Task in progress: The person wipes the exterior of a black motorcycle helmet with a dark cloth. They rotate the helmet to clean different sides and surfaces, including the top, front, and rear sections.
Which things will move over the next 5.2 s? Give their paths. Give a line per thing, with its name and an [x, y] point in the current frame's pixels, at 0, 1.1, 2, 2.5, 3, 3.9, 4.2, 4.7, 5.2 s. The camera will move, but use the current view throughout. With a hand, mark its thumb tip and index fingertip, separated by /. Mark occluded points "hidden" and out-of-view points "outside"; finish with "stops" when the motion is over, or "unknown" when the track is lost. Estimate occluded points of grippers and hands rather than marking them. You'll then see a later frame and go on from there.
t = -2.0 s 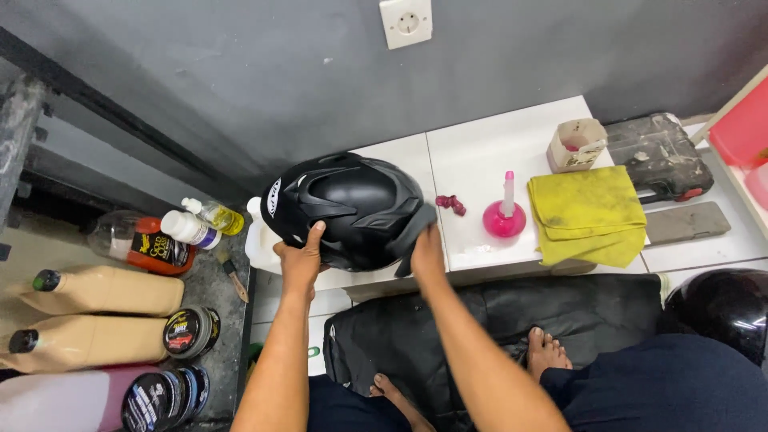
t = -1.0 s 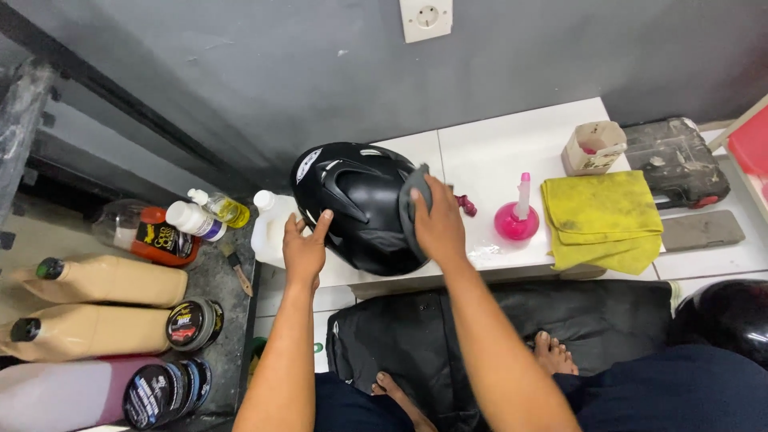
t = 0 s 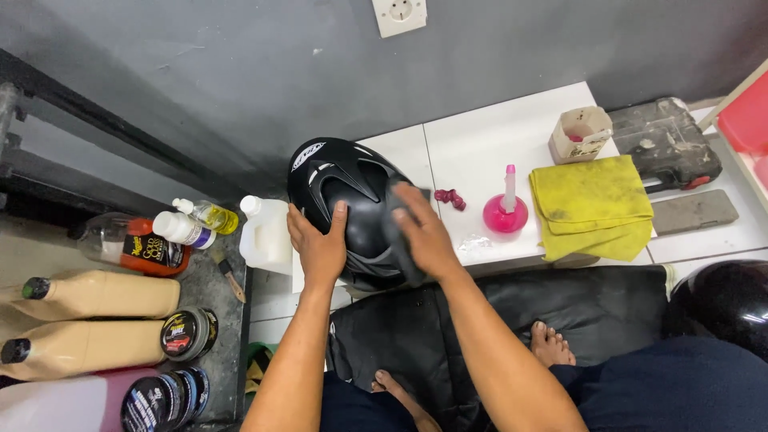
matte black motorcycle helmet: [355, 209] [352, 217] [348, 221] [352, 221] [347, 211] [342, 204] [340, 203] [350, 207] [344, 203]
dark grey cloth: [401, 228] [408, 251] [364, 189] [415, 225] [377, 244] [383, 218] [378, 225] [426, 248] [364, 209]
left hand: [342, 202]/[291, 207] [311, 198]/[282, 199] [317, 201]/[289, 191] [322, 207]/[290, 195] [321, 204]/[285, 203] [320, 198]/[282, 210] [320, 198]/[281, 211] [292, 195]/[284, 213] [291, 204]/[294, 232]
right hand: [396, 211]/[394, 188] [421, 223]/[420, 220] [357, 185]/[360, 164] [403, 195]/[409, 186] [372, 238]/[374, 210] [383, 213]/[385, 184] [370, 231]/[377, 201] [443, 220]/[436, 231] [337, 245]/[329, 219]

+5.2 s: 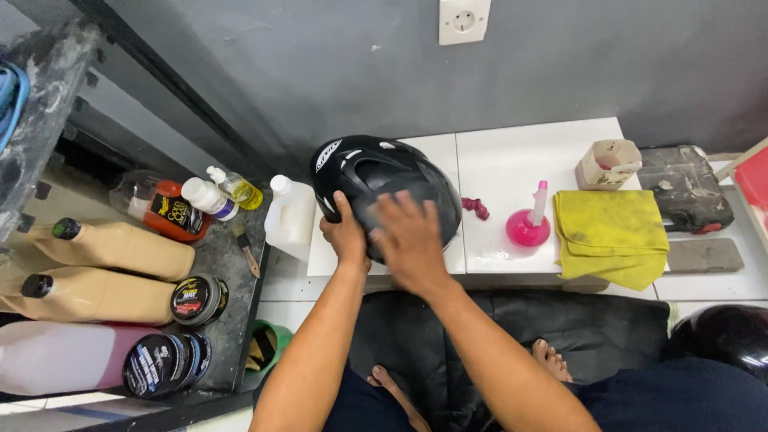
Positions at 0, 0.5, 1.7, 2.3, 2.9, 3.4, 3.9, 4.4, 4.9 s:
matte black motorcycle helmet: [384, 194] [381, 196] [382, 196] [372, 190] [387, 185] [394, 182] stops
dark grey cloth: [406, 202] [430, 185] [434, 206] [428, 160] [373, 186] [347, 199] [371, 149] [403, 166] [467, 164]
left hand: [338, 187]/[330, 215] [343, 192]/[333, 221] [346, 195]/[332, 222] [361, 219]/[367, 238] [316, 217]/[325, 216] [334, 232]/[344, 227] [355, 235]/[366, 232] stops
right hand: [374, 232]/[371, 206] [397, 200]/[394, 174] [424, 228]/[427, 204] [432, 168]/[434, 155] [363, 223]/[350, 206] [355, 232]/[340, 214] [362, 174]/[359, 159] [386, 202]/[379, 176] [470, 172]/[475, 169]

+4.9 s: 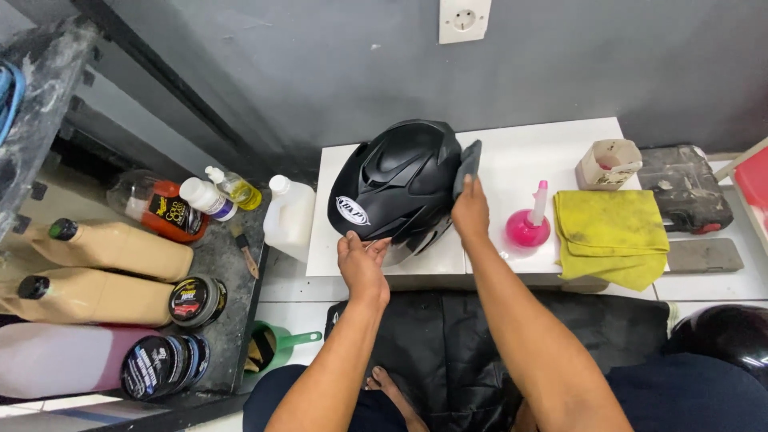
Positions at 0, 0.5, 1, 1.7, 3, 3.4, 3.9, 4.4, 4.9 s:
matte black motorcycle helmet: [398, 186] [399, 183] [406, 179] [411, 179] [396, 196] [384, 190] [385, 188] [381, 190] [409, 213]
dark grey cloth: [467, 166] [455, 185] [413, 213] [449, 208] [475, 215] [403, 216] [381, 231] [417, 195] [411, 166]
left hand: [349, 236]/[362, 237] [348, 235]/[359, 239] [354, 233]/[363, 234] [365, 231]/[378, 236] [346, 188]/[355, 208] [339, 180]/[337, 198] [344, 181]/[341, 198] [349, 183]/[346, 199] [396, 208]/[392, 215]
right hand: [470, 174]/[474, 171] [449, 206]/[461, 185] [409, 239]/[407, 212] [445, 221]/[465, 204] [481, 211]/[476, 211] [391, 251]/[381, 225] [382, 259]/[370, 235] [405, 221]/[397, 196] [390, 179]/[406, 149]

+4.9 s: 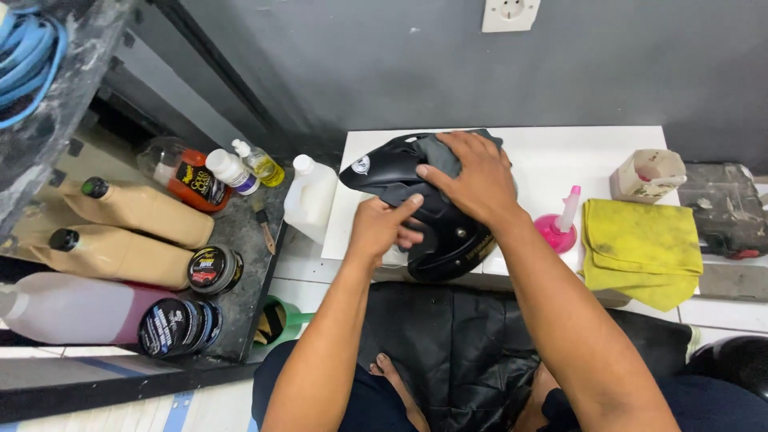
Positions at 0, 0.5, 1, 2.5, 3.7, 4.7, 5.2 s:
matte black motorcycle helmet: [434, 204] [440, 209] [439, 213] [434, 197] [416, 201] [418, 199] [443, 216]
dark grey cloth: [442, 156] [463, 161] [468, 166] [494, 126] [470, 164] [491, 171] [488, 172]
left hand: [422, 198]/[416, 205] [304, 221]/[343, 242] [301, 193]/[366, 212] [379, 151]/[434, 162] [365, 181]/[418, 182] [444, 233]/[433, 199] [480, 264]/[466, 214]
right hand: [419, 168]/[438, 138] [442, 173]/[460, 140] [450, 187]/[459, 145] [501, 122]/[489, 146] [454, 205]/[477, 145] [476, 214]/[466, 169] [471, 206]/[461, 168]

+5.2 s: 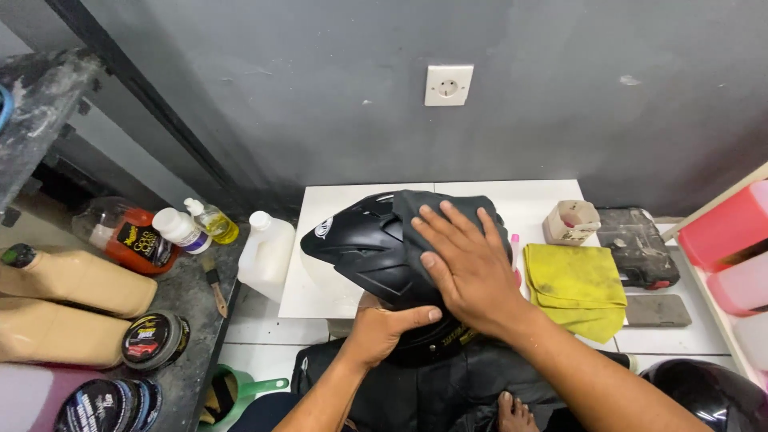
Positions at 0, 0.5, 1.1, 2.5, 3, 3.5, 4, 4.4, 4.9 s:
matte black motorcycle helmet: [402, 266] [371, 243] [384, 249] [393, 245] [397, 248] [397, 249] [406, 237] [388, 237] [382, 235]
dark grey cloth: [438, 226] [436, 225] [419, 235] [456, 229] [477, 225] [456, 221] [401, 267] [464, 226] [453, 219]
left hand: [438, 309]/[422, 263] [379, 281]/[369, 252] [399, 291]/[383, 250] [301, 237]/[344, 225] [304, 235]/[345, 226] [310, 234]/[347, 228] [318, 234]/[355, 228] [302, 238]/[346, 229] [309, 235]/[351, 232]
right hand: [426, 256]/[415, 222] [412, 286]/[400, 248] [412, 292]/[391, 256] [417, 302]/[408, 250] [484, 238]/[479, 208] [446, 254]/[441, 208] [383, 318]/[358, 294] [477, 225]/[474, 204] [457, 237]/[462, 191]

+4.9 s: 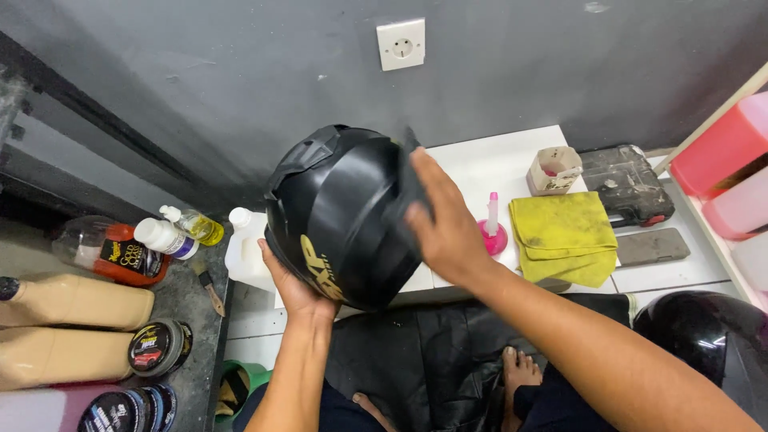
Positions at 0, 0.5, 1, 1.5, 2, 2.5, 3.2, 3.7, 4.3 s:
matte black motorcycle helmet: [346, 216] [359, 223] [389, 230] [378, 244] [375, 241] [383, 245] [363, 240] [372, 239] [376, 233]
dark grey cloth: [408, 190] [403, 194] [378, 229] [444, 202] [417, 219] [443, 213] [440, 199] [459, 222] [445, 234]
left hand: [266, 228]/[315, 217] [281, 223]/[326, 216] [301, 220]/[341, 214] [282, 226]/[324, 216] [279, 231]/[317, 220] [282, 230]/[321, 220] [261, 239]/[301, 221] [262, 228]/[307, 217] [283, 225]/[334, 229]
right hand: [414, 208]/[414, 158] [381, 240]/[378, 186] [361, 291]/[336, 251] [441, 181]/[435, 174] [400, 234]/[417, 179] [439, 187]/[432, 176] [438, 182]/[425, 175] [442, 188]/[420, 204] [437, 197]/[426, 209]

